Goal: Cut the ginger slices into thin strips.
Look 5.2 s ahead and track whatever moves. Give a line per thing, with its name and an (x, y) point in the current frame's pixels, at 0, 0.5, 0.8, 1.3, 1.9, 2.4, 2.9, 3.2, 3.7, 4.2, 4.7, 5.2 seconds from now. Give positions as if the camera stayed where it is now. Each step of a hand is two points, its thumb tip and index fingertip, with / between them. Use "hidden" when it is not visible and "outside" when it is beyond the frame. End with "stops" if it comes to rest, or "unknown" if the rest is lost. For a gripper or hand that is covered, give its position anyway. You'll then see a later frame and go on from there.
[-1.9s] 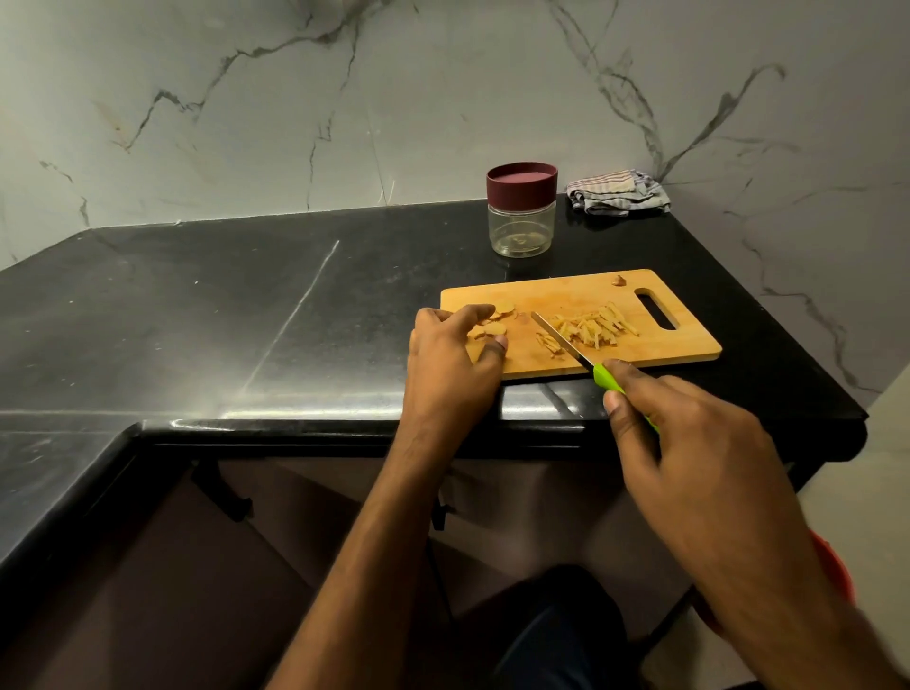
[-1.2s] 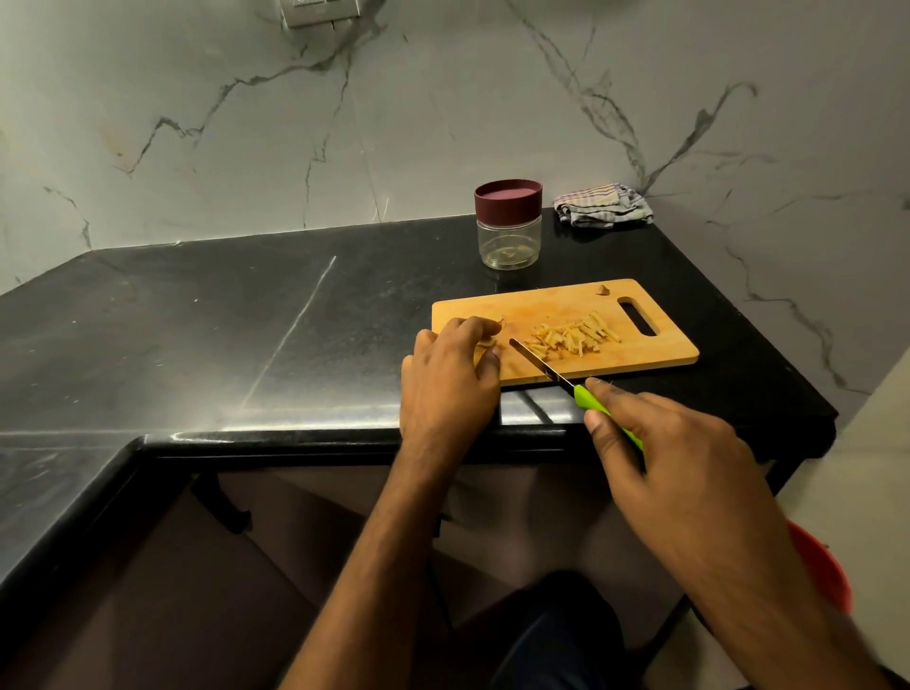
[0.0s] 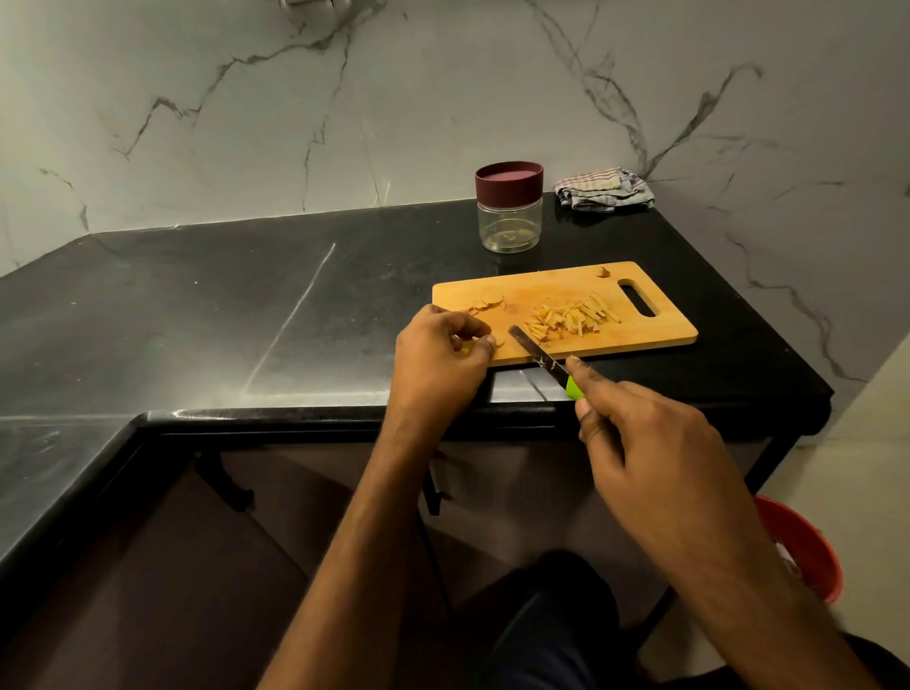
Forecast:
small knife with green handle: (566, 381) (565, 382) (570, 375) (539, 368) (558, 382) (563, 376) (532, 368) (553, 381) (559, 370) (551, 379) (555, 386) (557, 384)
thin ginger slice: (492, 341) (500, 345) (480, 348) (506, 355) (493, 349) (478, 350) (473, 354) (481, 348) (475, 350) (469, 353) (476, 349) (481, 347)
left hand: (492, 332)/(490, 327) (488, 333)/(498, 326) (508, 341)/(503, 334) (507, 344)/(508, 342) (507, 337)/(521, 317) (503, 341)/(497, 335) (502, 341)/(501, 342) (504, 340)/(509, 327) (499, 339)/(494, 323) (496, 342)/(497, 345) (497, 341)/(497, 327) (495, 339)/(508, 314)
right hand: (578, 408)/(567, 346) (568, 403)/(559, 357) (576, 400)/(570, 352) (552, 394)/(538, 354) (570, 414)/(552, 364) (571, 396)/(559, 353) (549, 403)/(533, 356) (567, 413)/(545, 365) (567, 394)/(558, 350) (559, 401)/(549, 360) (573, 419)/(548, 368) (576, 415)/(554, 361)

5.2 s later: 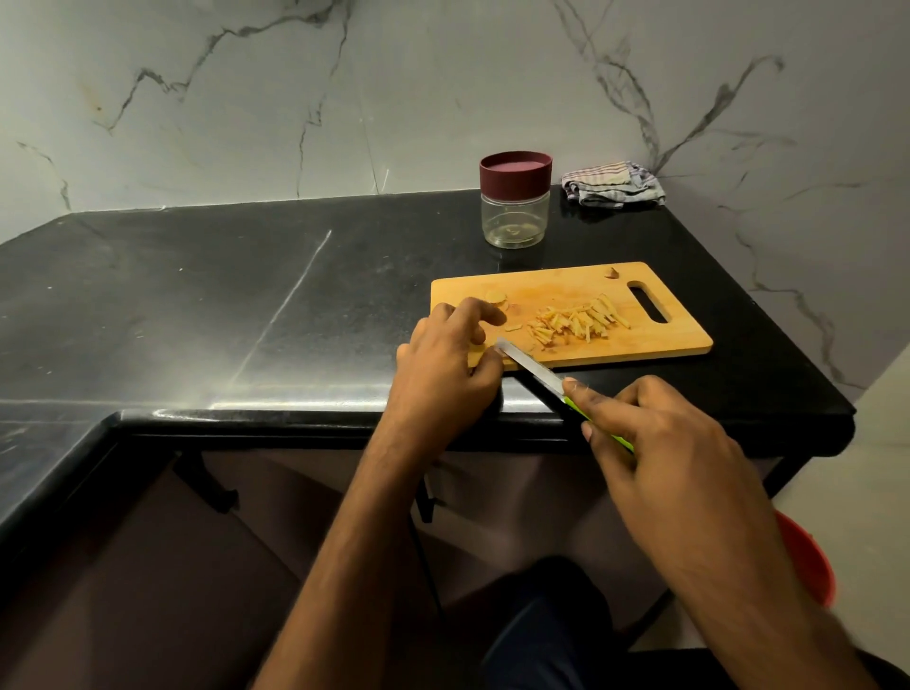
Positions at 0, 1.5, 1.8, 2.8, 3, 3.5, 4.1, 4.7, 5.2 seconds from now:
small knife with green handle: (564, 396) (545, 386) (561, 393) (558, 392) (550, 389) (568, 394) (559, 387) (552, 386) (563, 392)
left hand: (498, 343)/(512, 316) (498, 346)/(496, 353) (502, 345)/(520, 341) (497, 346)/(499, 347) (498, 345)/(500, 350) (498, 344)/(528, 338) (499, 340)/(494, 345) (500, 342)/(495, 345) (497, 344)/(530, 335)
right hand: (584, 429)/(561, 371) (559, 422)/(540, 369) (575, 428)/(553, 372) (567, 416)/(556, 373) (560, 414)/(544, 364) (585, 429)/(564, 378) (567, 412)/(561, 367) (566, 419)/(548, 365) (581, 425)/(560, 370)

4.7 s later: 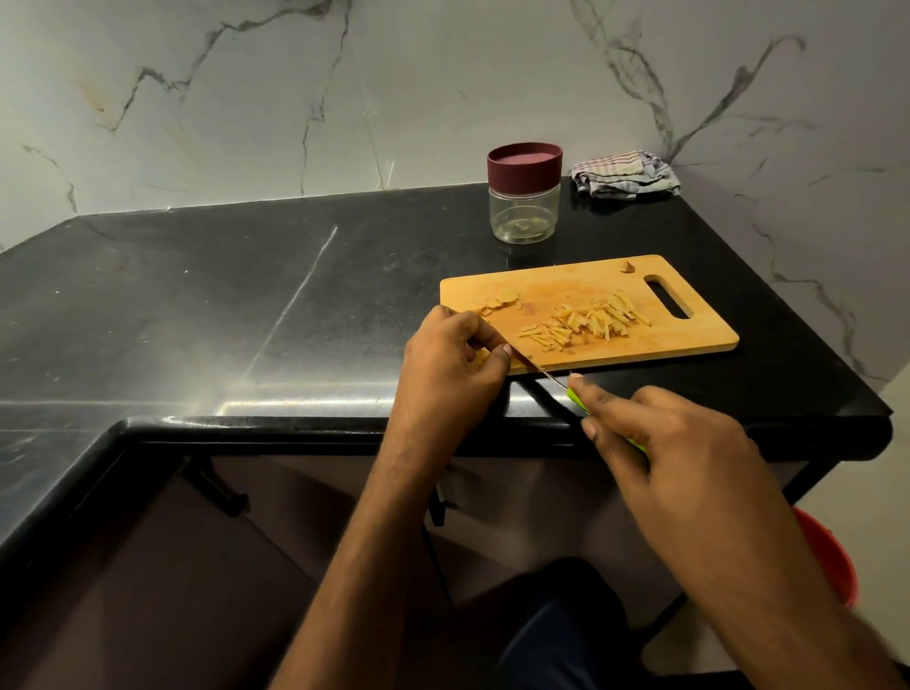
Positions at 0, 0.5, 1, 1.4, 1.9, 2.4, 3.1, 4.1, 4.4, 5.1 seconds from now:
small knife with green handle: (569, 391) (580, 396) (574, 395) (562, 391) (596, 395) (595, 392) (615, 373) (593, 310) (599, 298) (611, 311)
left hand: (512, 343)/(507, 347) (509, 345)/(543, 336) (512, 342)/(507, 347) (511, 341)/(511, 347) (505, 337)/(510, 340) (513, 339)/(551, 323) (488, 331)/(488, 293) (521, 332)/(476, 287) (517, 322)/(476, 290) (520, 278)/(504, 278)
right hand: (584, 426)/(564, 369) (599, 432)/(576, 373) (581, 426)/(572, 377) (573, 412)/(559, 377) (617, 440)/(596, 379) (619, 439)/(604, 377) (633, 401)/(623, 362) (633, 301)/(618, 318) (627, 300)/(616, 302) (635, 305)/(622, 315)

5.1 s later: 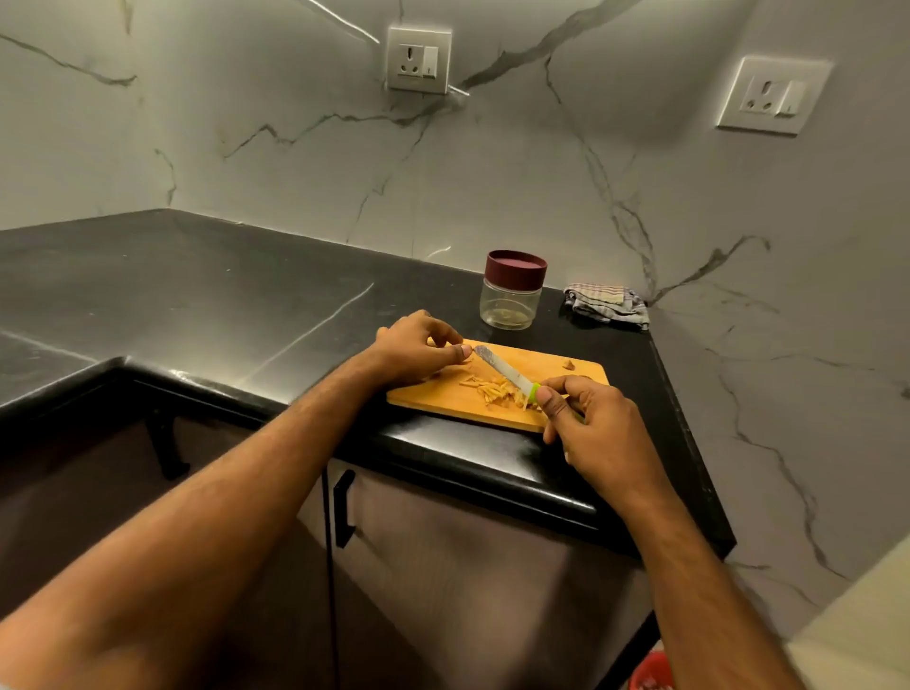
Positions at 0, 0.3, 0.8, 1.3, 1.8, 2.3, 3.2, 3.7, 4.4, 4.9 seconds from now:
small knife with green handle: (523, 384) (519, 380) (513, 392) (484, 415) (473, 432) (469, 441) (462, 441) (475, 440) (488, 403) (467, 443)
left hand: (474, 345)/(465, 344) (472, 350)/(471, 347) (450, 359)/(454, 350) (431, 384)/(435, 362) (435, 380)/(447, 376) (446, 386)/(451, 384) (442, 384)/(448, 384) (439, 385)/(477, 365) (446, 391)/(449, 384) (447, 391)/(446, 386)
right hand: (541, 384)/(533, 392) (539, 384)/(535, 394) (521, 401)/(523, 392) (487, 423)/(496, 394) (469, 442)/(479, 410) (463, 457)/(475, 423) (451, 457)/(464, 424) (470, 452)/(488, 412) (493, 413)/(508, 393) (459, 454)/(477, 429)

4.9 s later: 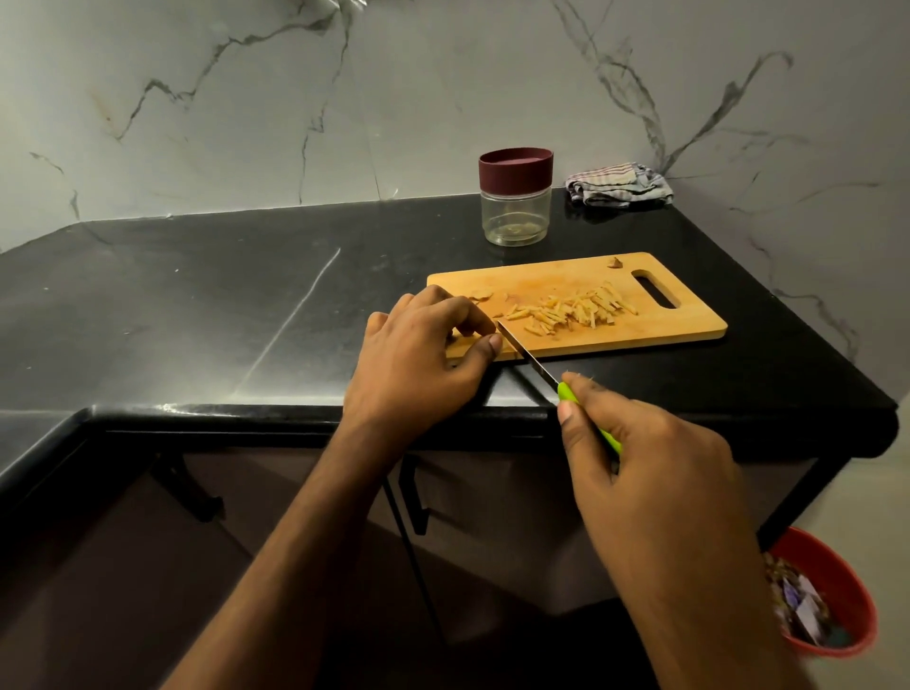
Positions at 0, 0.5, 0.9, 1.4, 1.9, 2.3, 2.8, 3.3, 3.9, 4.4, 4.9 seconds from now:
small knife with green handle: (559, 387) (554, 394) (547, 384) (564, 376) (557, 380) (535, 376) (533, 379) (527, 376) (555, 372) (556, 374) (538, 383)
left hand: (500, 332)/(496, 327) (502, 334)/(489, 337) (500, 336)/(492, 334) (510, 338)/(532, 295) (493, 344)/(495, 336) (495, 340)/(496, 340) (498, 342)/(499, 340) (500, 341)/(492, 347) (499, 340)/(501, 319) (508, 339)/(524, 290) (489, 335)/(492, 332)
right hand: (559, 404)/(562, 367) (548, 423)/(550, 386) (548, 412)/(551, 362) (563, 394)/(568, 335) (559, 417)/(565, 355) (540, 414)/(537, 353) (543, 431)/(537, 367) (530, 404)/(522, 340) (561, 410)/(549, 351) (558, 423)/(552, 368) (544, 418)/(541, 363)

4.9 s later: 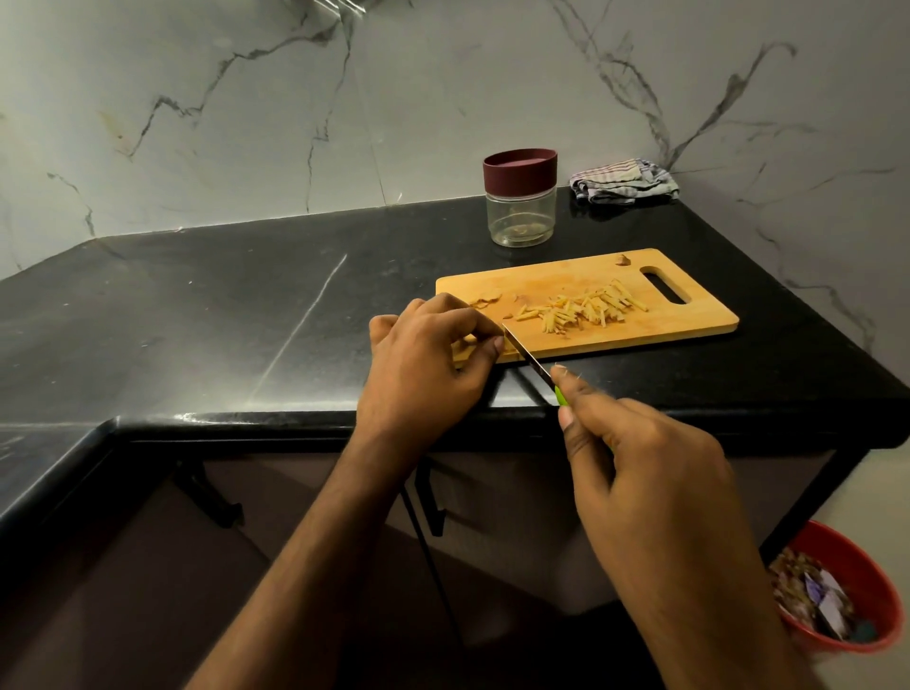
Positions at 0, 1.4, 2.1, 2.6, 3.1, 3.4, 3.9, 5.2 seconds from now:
left hand: (500, 336)/(503, 333) (504, 335)/(504, 296) (503, 335)/(490, 343) (501, 335)/(496, 317) (500, 333)/(504, 293) (499, 334)/(492, 339) (502, 335)/(494, 344) (498, 333)/(499, 321)
right hand: (559, 417)/(554, 363) (567, 411)/(562, 353) (544, 430)/(543, 372) (562, 421)/(546, 359) (557, 424)/(555, 368) (544, 424)/(544, 369) (538, 422)/(537, 371) (564, 412)/(558, 361)

